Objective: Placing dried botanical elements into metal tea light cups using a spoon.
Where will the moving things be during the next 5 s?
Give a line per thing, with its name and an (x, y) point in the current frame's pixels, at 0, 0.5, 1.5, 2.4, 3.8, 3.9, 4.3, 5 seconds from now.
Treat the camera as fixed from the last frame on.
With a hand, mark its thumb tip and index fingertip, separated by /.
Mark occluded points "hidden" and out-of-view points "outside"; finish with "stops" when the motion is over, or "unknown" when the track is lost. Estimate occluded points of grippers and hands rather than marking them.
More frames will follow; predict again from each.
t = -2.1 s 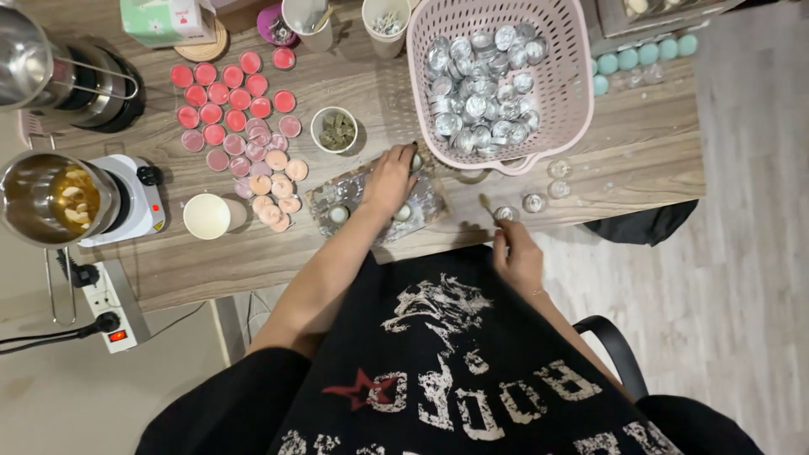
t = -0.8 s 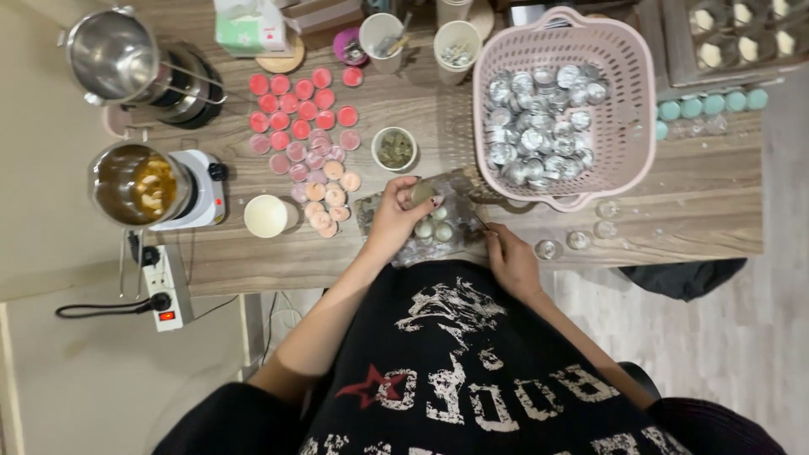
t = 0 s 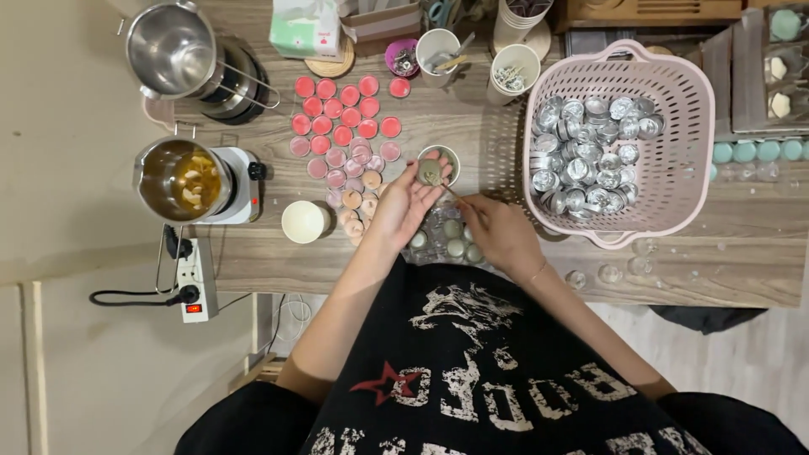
small gold spoon: (453, 192) (459, 186) (454, 169) (451, 159) (457, 170) (457, 175) (456, 176) (450, 167)
clear tea light cup with green wax: (429, 171) (442, 167) (439, 157) (437, 145) (442, 151) stops
left hand: (415, 164)/(437, 156) (428, 159)/(446, 154) (427, 146)/(445, 145) (425, 134)/(442, 133) (434, 132)/(439, 138) (420, 131)/(434, 135) (424, 136)/(449, 140) (432, 139)/(448, 138)
right hand: (463, 208)/(460, 204) (471, 199)/(466, 207) (463, 176)/(459, 185) (462, 174)/(453, 189) (466, 181)/(463, 187) (465, 189)/(466, 195) (462, 189)/(462, 191) (460, 187)/(461, 188)

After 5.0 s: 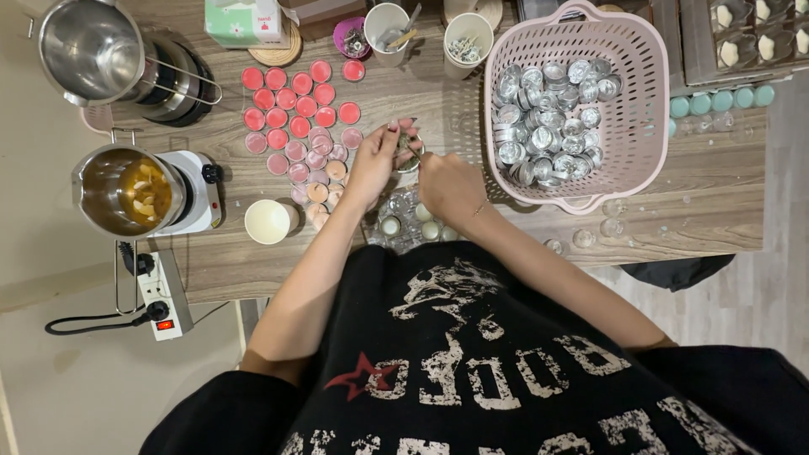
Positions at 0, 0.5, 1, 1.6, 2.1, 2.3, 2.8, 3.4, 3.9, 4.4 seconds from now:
small gold spoon: (416, 154) (418, 143) (410, 147) (430, 153) (429, 154) (417, 147) (415, 137) (419, 133) (422, 148) (417, 144)
clear tea light cup with green wax: (402, 140) (399, 137) (395, 130) (407, 131) (391, 131) (395, 128) (403, 133) (413, 126) (400, 132) (397, 130)
left hand: (394, 128)/(412, 125) (390, 121)/(406, 118) (384, 117)/(400, 109) (394, 124)/(404, 113) (367, 118)/(388, 111) (374, 120)/(394, 115) (389, 122)/(401, 117) (401, 124)/(404, 104) (377, 123)/(397, 122) (376, 126)/(394, 117)
right hand: (428, 173)/(430, 174) (415, 160)/(418, 168) (421, 160)/(422, 162) (442, 167)/(439, 170) (445, 165)/(437, 155) (439, 160)/(423, 144) (435, 152)/(425, 135) (435, 148)/(429, 138) (440, 158)/(429, 148) (432, 153)/(424, 143)

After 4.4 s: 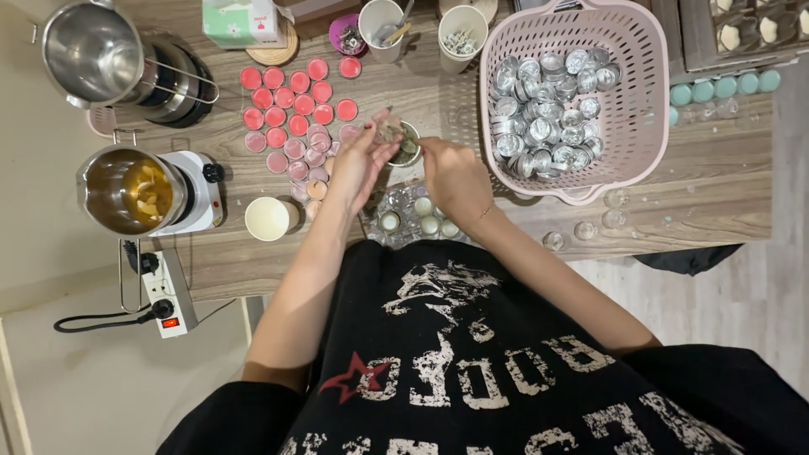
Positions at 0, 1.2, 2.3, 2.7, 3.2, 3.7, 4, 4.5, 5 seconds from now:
small gold spoon: (412, 143) (414, 152) (520, 215) (508, 215) (459, 218) (454, 188) (418, 178) stops
clear tea light cup with green wax: (387, 130) (375, 133) (519, 220) (495, 231) (519, 243) stops
clear tea light cup with green wax: (441, 209) (441, 209) (441, 209) (425, 204) (406, 199) (386, 193) (375, 167) (381, 159) (385, 168)
left hand: (371, 124)/(389, 114) (379, 134)/(381, 108) (417, 203)/(413, 187) (431, 215)/(413, 178) (427, 200)/(410, 184) (393, 170)/(400, 166) (371, 152)/(394, 141) (382, 147)/(402, 138) (390, 152)/(409, 150)
right hand: (427, 151)/(419, 141) (440, 158)/(429, 152) (511, 244)/(528, 217) (507, 242)/(514, 212) (457, 230)/(465, 226) (469, 210)/(465, 199) (434, 197)/(430, 188) (434, 186)/(429, 189) (434, 184)/(428, 191)

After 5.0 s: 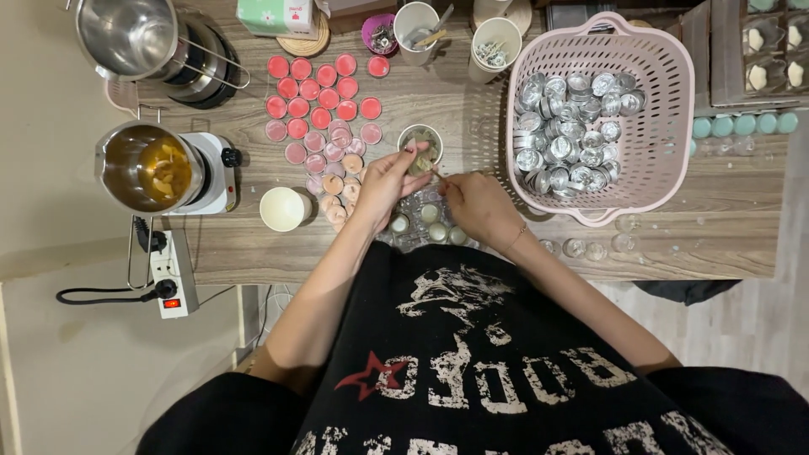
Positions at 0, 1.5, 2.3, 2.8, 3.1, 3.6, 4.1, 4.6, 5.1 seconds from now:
small gold spoon: (436, 173) (435, 149) (441, 146) (444, 150) (439, 150) (441, 144) (440, 146) (440, 137) (439, 139)
clear tea light cup with green wax: (418, 161) (417, 141) (423, 144) (423, 143) (425, 141) (422, 140) (426, 141) (420, 137) (410, 135)
left hand: (409, 149)/(428, 148) (404, 124)/(422, 127) (415, 132)/(414, 129) (412, 127)/(428, 131) (412, 125)/(429, 134) (416, 118)/(420, 144) (419, 126)/(428, 129) (417, 124)/(412, 119) (394, 114)/(417, 134)
right hand: (452, 184)/(444, 191) (450, 158)/(448, 175) (452, 155)/(443, 155) (450, 159)/(443, 169) (452, 158)/(442, 164) (452, 152)/(443, 152) (452, 154)/(444, 159) (461, 146)/(454, 139) (461, 153)/(451, 144)

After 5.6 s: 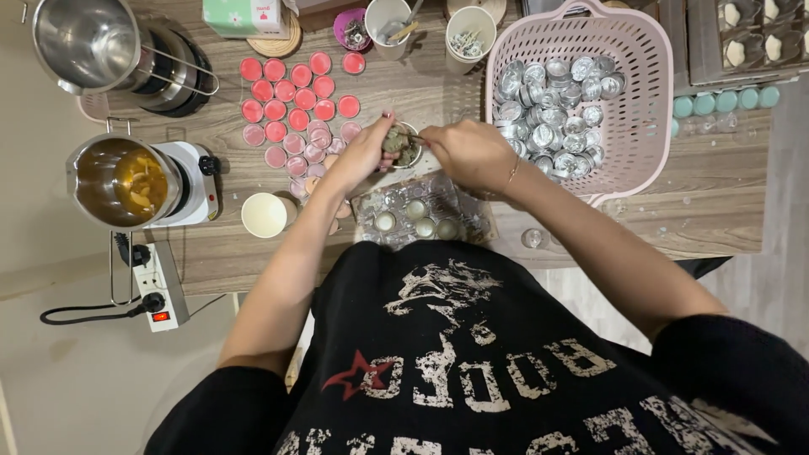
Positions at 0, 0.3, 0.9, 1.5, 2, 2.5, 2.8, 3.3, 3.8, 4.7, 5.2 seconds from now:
small gold spoon: (412, 136) (411, 127) (414, 118) (414, 117) (416, 143) (409, 147) (410, 141) (424, 141) (408, 137) (406, 130) (427, 139)
clear tea light cup with green wax: (393, 139) (396, 136) (398, 129) (386, 125) (393, 137) (391, 142) (391, 136) (394, 134) (376, 134) (389, 131) (373, 128)
left hand: (386, 112)/(402, 137) (399, 116)/(396, 145) (395, 102)/(399, 130) (381, 100)/(385, 141) (386, 117)/(396, 134) (388, 123)/(391, 140) (389, 122)/(390, 135) (399, 135)/(395, 113) (359, 122)/(380, 118) (388, 122)/(382, 120) (355, 114)/(382, 110)
right hand: (427, 138)/(423, 142) (440, 126)/(423, 123) (434, 116)/(424, 120) (435, 123)/(434, 125) (439, 161)/(435, 154) (426, 163)/(425, 161) (428, 154)/(424, 152) (450, 148)/(446, 146) (431, 146)/(423, 135) (429, 140)/(417, 127) (448, 148)/(436, 140)

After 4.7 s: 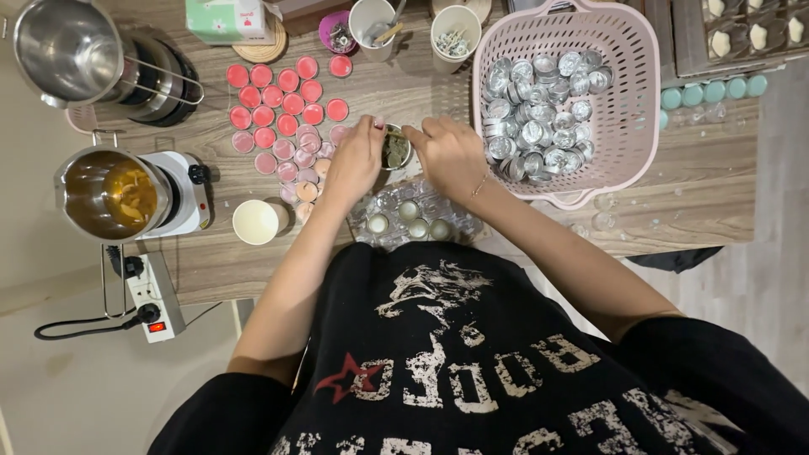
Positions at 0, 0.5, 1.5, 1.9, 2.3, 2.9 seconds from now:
small gold spoon: (396, 133) (417, 142) (388, 140) (406, 143) (404, 152) (396, 146)
clear tea light cup with green wax: (379, 134) (363, 131) (374, 133) stops
left hand: (378, 126)/(372, 123) (344, 118)/(372, 114) (359, 115)/(391, 119) (371, 133)/(381, 116) (356, 135)/(377, 136) (369, 132)/(379, 124)
right hand: (419, 142)/(406, 130) (438, 150)/(427, 142) (410, 150)/(401, 139) (426, 148)/(421, 145) (427, 164)/(418, 157) (417, 156)/(406, 147)

